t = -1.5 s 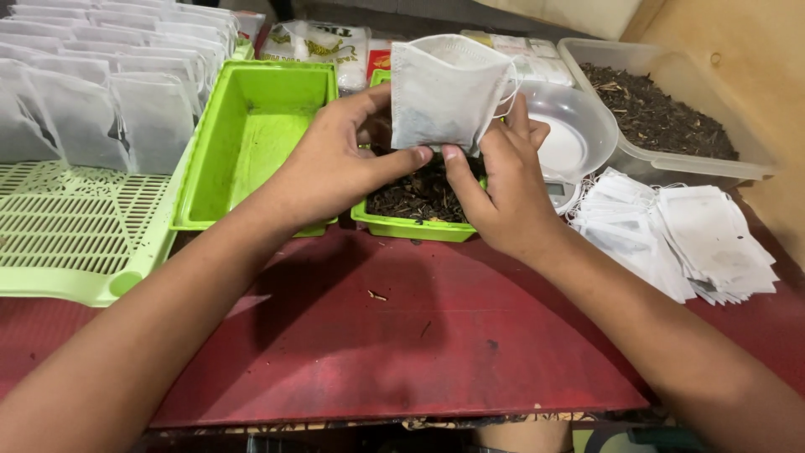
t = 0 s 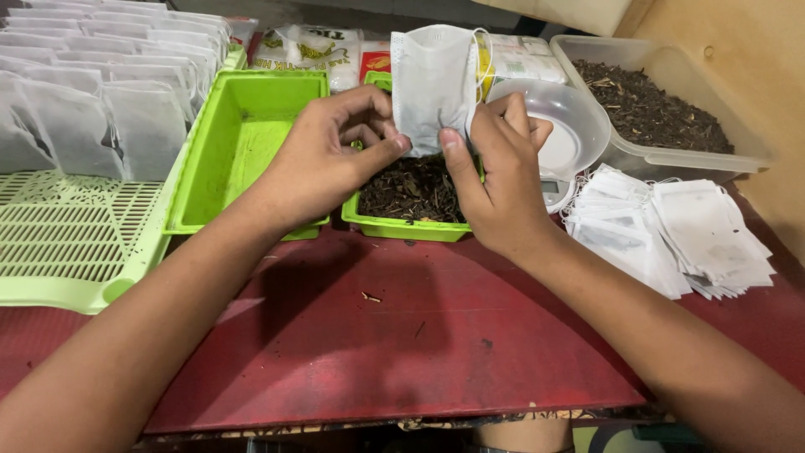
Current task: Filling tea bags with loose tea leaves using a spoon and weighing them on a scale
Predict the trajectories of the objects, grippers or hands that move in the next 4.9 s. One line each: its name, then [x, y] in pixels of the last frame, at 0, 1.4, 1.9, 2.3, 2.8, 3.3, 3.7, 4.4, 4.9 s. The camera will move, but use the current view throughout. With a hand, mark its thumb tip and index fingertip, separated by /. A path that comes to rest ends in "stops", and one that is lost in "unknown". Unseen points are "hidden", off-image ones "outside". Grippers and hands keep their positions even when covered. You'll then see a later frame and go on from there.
white drawstring tea bag with leaves: [434, 91] [435, 141] [527, 136] [603, 92] [577, 128] [561, 121] stops
left hand: [409, 142]/[390, 134] [425, 134]/[399, 146] [491, 138]/[470, 141] [544, 83]/[530, 79] [547, 88]/[547, 77] [474, 51]/[454, 27] [419, 79]/[397, 90] [362, 122]/[376, 104] [397, 90]/[433, 60]
right hand: [448, 135]/[454, 152] [443, 143]/[458, 154] [523, 133]/[548, 142] [606, 84]/[623, 83] [596, 97]/[581, 146] [611, 86]/[588, 113] [529, 125]/[507, 98] [496, 168]/[487, 114] [530, 134]/[512, 99]

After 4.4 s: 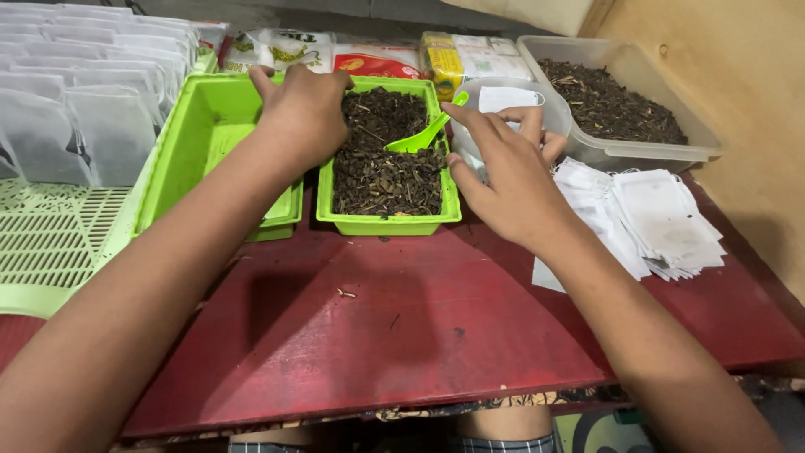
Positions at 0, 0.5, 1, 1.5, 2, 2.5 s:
left hand: [327, 119]/[341, 103] [356, 87]/[390, 57] [517, 286]/[521, 258] [506, 272]/[513, 254] stops
right hand: [455, 160]/[444, 109] [483, 126]/[465, 93] [545, 91]/[517, 106] [553, 102]/[545, 101] [521, 119]/[531, 123] [503, 121]/[504, 130]

